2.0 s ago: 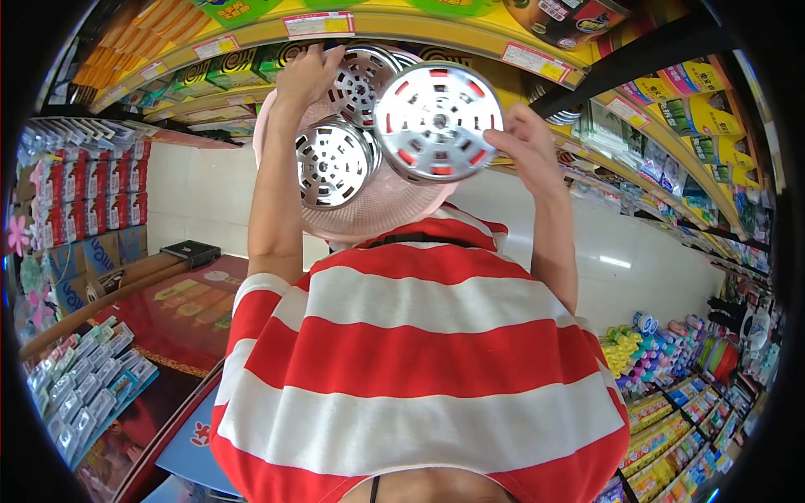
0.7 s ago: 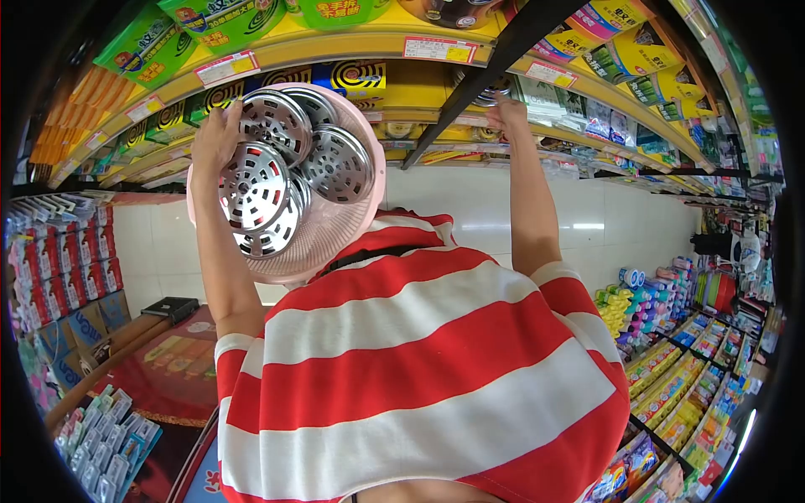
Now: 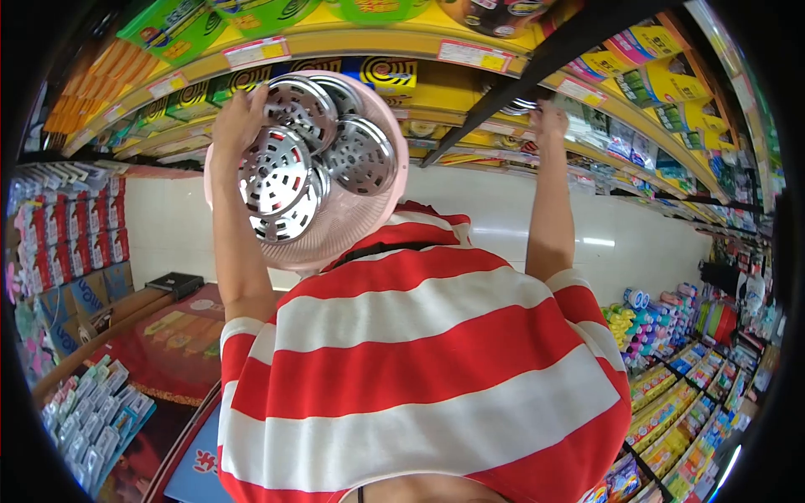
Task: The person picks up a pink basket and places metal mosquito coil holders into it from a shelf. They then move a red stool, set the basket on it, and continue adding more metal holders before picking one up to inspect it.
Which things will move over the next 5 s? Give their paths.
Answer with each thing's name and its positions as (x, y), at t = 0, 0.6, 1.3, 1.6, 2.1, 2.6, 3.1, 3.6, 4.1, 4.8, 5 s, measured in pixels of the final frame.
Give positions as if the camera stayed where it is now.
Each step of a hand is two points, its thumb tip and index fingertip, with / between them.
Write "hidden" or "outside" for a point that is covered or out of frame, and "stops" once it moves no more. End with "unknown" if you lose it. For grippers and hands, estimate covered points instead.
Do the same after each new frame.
perforated metal coil holder: (522, 103) (470, 159) (351, 173) (350, 174) (351, 175) (354, 173) (355, 170) (352, 148) (358, 167) (359, 174) (360, 175)
metal coil holder with black base: hidden hidden hidden hidden (520, 100) (538, 110) (430, 162) (332, 216) (326, 214) (328, 223) (328, 223)
left hand: (263, 90)/(246, 99) (269, 83)/(251, 90) (275, 86)/(255, 88) (267, 92)/(248, 97) (263, 97)/(245, 105) (268, 92)/(248, 104) (278, 86)/(253, 88) (288, 82)/(267, 86) (280, 86)/(260, 90) (276, 94)/(253, 100) (281, 91)/(256, 96)
right hand: (541, 99)/(545, 104) (508, 169)/(522, 169) (380, 193)/(401, 186) (476, 134)/(477, 142) (514, 97)/(514, 107) (551, 126)/(554, 132) (469, 179)/(478, 163) (351, 202)/(347, 180) (489, 140)/(486, 139) (511, 105)/(513, 115) (511, 103)/(513, 111)

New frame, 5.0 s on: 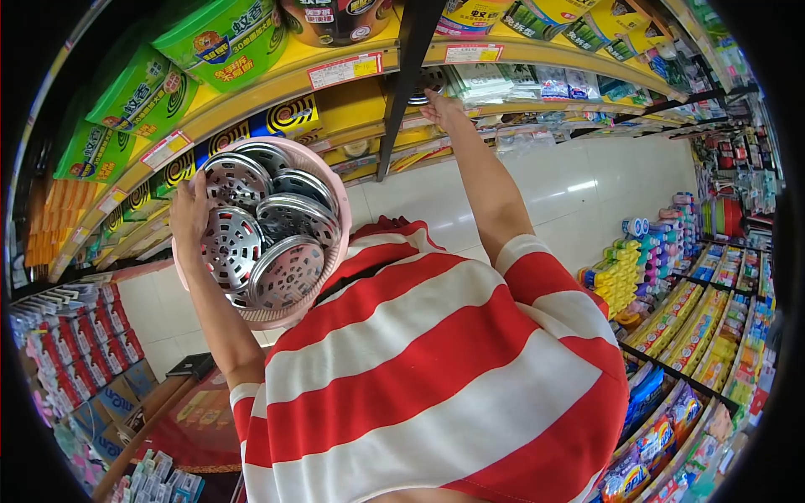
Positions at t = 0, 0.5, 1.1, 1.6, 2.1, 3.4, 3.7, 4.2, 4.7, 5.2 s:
pink plastic basket: (262, 234) (259, 231) (256, 231) (276, 242) (332, 242) (615, 246) (634, 261) (652, 287) (657, 274) (655, 268)
red plastic stool: hidden hidden (573, 321) (573, 321) (573, 321) (573, 321) (573, 321) (578, 334) (543, 328) (533, 326)
perforated metal coil holder: (299, 219) (296, 218) (306, 233) (314, 246) (369, 259) (608, 269) (623, 282) (643, 304) (651, 289) (649, 281)
metal coil holder with black base: (287, 273) (283, 271) (278, 272) (276, 285) (321, 287) (597, 245) (622, 255) (645, 283) (651, 276) (650, 269)
metal coil holder with orange base: (425, 87) (435, 92) (297, 197) (245, 214) (312, 203) (621, 223) (641, 246) (658, 275) (661, 262) (659, 256)
left hand: (201, 174)/(186, 183) (202, 172)/(188, 181) (207, 165)/(196, 170) (231, 164)/(224, 158) (306, 149)/(291, 143) (655, 225)/(645, 218) (665, 258)/(656, 253) (676, 287)/(669, 281) (677, 265)/(671, 260) (673, 260)/(667, 256)
right hand: (423, 92)/(428, 99) (451, 103)/(460, 108) (343, 186)/(359, 182) (267, 205)/(295, 195) (401, 187)/(413, 178) (651, 264)/(643, 260) (656, 290)/(647, 288) (644, 329)/(637, 324) (591, 333)/(591, 336) (584, 326)/(585, 339)

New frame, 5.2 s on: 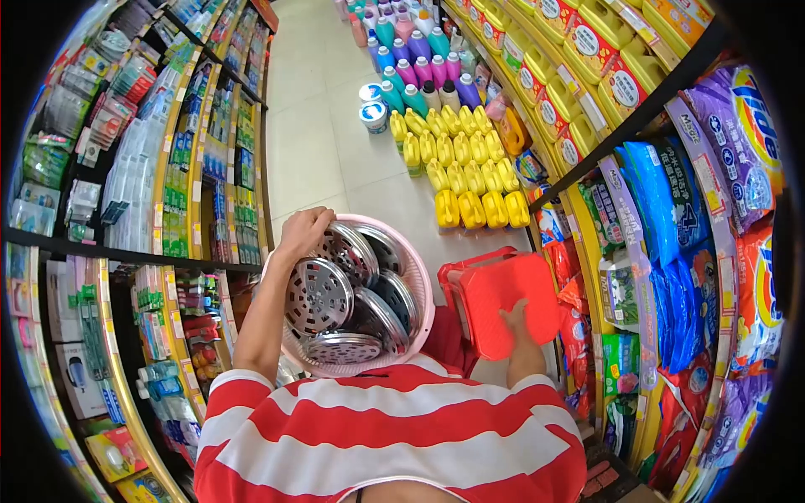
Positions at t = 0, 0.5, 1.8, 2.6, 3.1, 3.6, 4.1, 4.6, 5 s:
pink plastic basket: (348, 294) (401, 252) outside outside outside outside outside stops
red plastic stool: (503, 302) (498, 342) (346, 462) outside outside outside outside outside outside
perforated metal coil holder: (380, 319) (415, 295) outside outside outside outside outside stops
metal coil holder with black base: (342, 348) (357, 298) (351, 487) outside outside outside outside outside outside
metal coil holder with orange base: (317, 296) (369, 227) (412, 502) outside outside outside outside stops
left hand: (329, 213)/(329, 219) (439, 152)/(431, 160) outside outside outside outside outside outside outside
right hand: (497, 310)/(522, 296) (487, 355)/(509, 349) (338, 475)/(335, 486) outside outside outside outside outside outside

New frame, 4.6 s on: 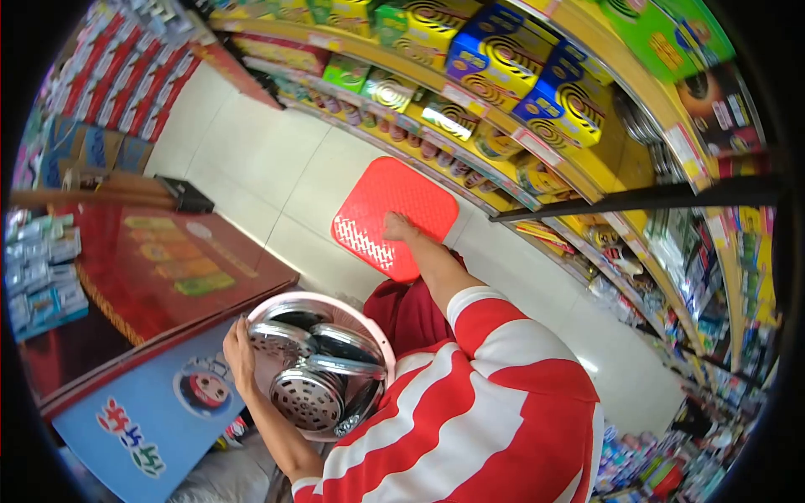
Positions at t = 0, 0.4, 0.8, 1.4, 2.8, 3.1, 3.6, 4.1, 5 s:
pink plastic basket: (317, 365) (315, 359) (341, 341) (421, 302) (401, 233) (392, 221) stops
red plastic stool: (395, 218) (469, 224) stops
perforated metal coil holder: (345, 367) (348, 363) (382, 353) (469, 320) (435, 227) (426, 217) stops
metal coil holder with black base: (358, 407) (357, 407) (378, 423) (442, 411) (429, 275) (419, 262) (428, 254) (435, 253) (595, 246)
metal coil holder with orange base: (306, 397) (299, 392) (309, 384) (377, 350) (388, 252) (381, 240) stops
left hand: (239, 320)/(244, 324) (236, 304)/(238, 301) (254, 237)/(260, 246) (351, 154)/(340, 179) (350, 258)/(351, 265) (339, 244)/(350, 245) (418, 277)/(406, 255) (424, 268)/(419, 258) (574, 262)/(567, 249)
right hand: (385, 235)/(388, 223) (377, 272)/(372, 256) (456, 330)/(429, 313) (531, 324)/(522, 270) (461, 219)/(449, 195) (450, 206)/(439, 184) (500, 238)/(494, 235) (568, 278)/(563, 271) (619, 242)/(605, 235)

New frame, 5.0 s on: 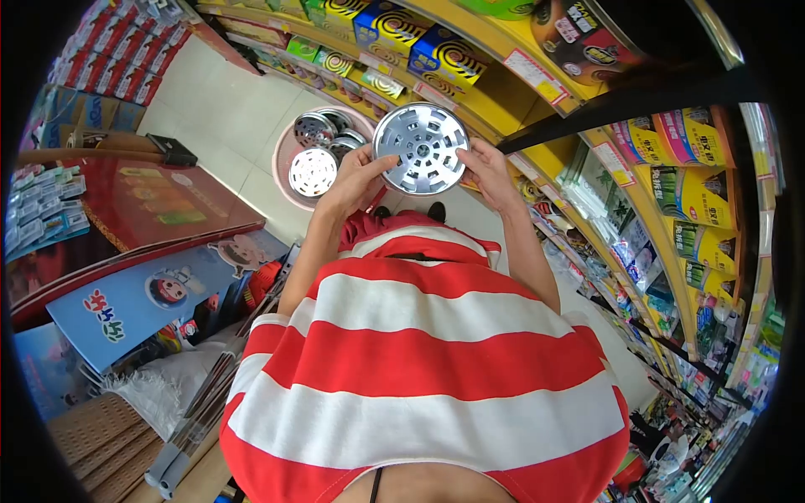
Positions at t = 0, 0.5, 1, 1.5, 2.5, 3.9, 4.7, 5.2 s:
metal coil holder with black base: (420, 148) (482, 161) (498, 158) (564, 174) (508, 91) stops
metal coil holder with orange base: (313, 172) (313, 172) (313, 172) (313, 172) (313, 172) (313, 166) (447, 152) (571, 184)
left hand: (395, 158)/(399, 152) (448, 162)/(450, 144) (466, 149)/(461, 144) (448, 165)/(444, 162) (316, 194)/(317, 203) (315, 185)/(313, 181) (420, 161)/(418, 157) (378, 176)/(380, 178)
right hand: (462, 152)/(454, 149) (510, 172)/(512, 154) (527, 173)/(520, 167) (577, 200)/(573, 200) (523, 114)/(511, 111) (498, 192)/(496, 190) (475, 163)/(470, 156) (587, 202)/(585, 195)

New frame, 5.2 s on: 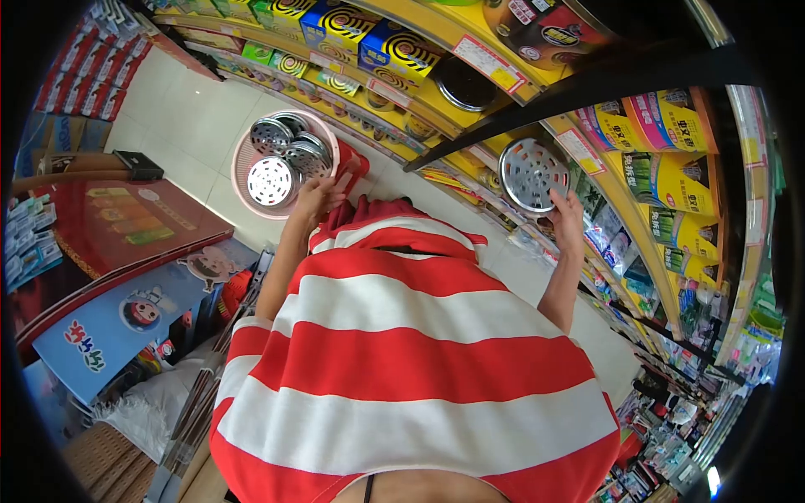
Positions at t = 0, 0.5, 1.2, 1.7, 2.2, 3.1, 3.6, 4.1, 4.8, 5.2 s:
metal coil holder with red base: (270, 181) (270, 181) (270, 181) (270, 181) (272, 181) (265, 174) (337, 143) (412, 134) (424, 134) (425, 136)
metal coil holder with orange base: (535, 176) (488, 98) (465, 88) stops
left hand: (333, 180)/(335, 182) (320, 220)/(321, 220) (333, 251)/(335, 252) (287, 205)/(289, 209) (283, 195)/(282, 195) (262, 186)/(269, 181) (317, 164)/(316, 156) (377, 144)/(374, 135) (384, 148)/(382, 135) (388, 149)/(385, 136)
right hand: (554, 193)/(552, 185) (509, 107)/(510, 103) (482, 89)/(480, 91) (503, 94)/(498, 94) (493, 176)/(496, 167) (464, 187)/(463, 183) (444, 170)/(440, 165) (455, 147)/(445, 148) (467, 153)/(460, 149) (468, 155)/(462, 146)

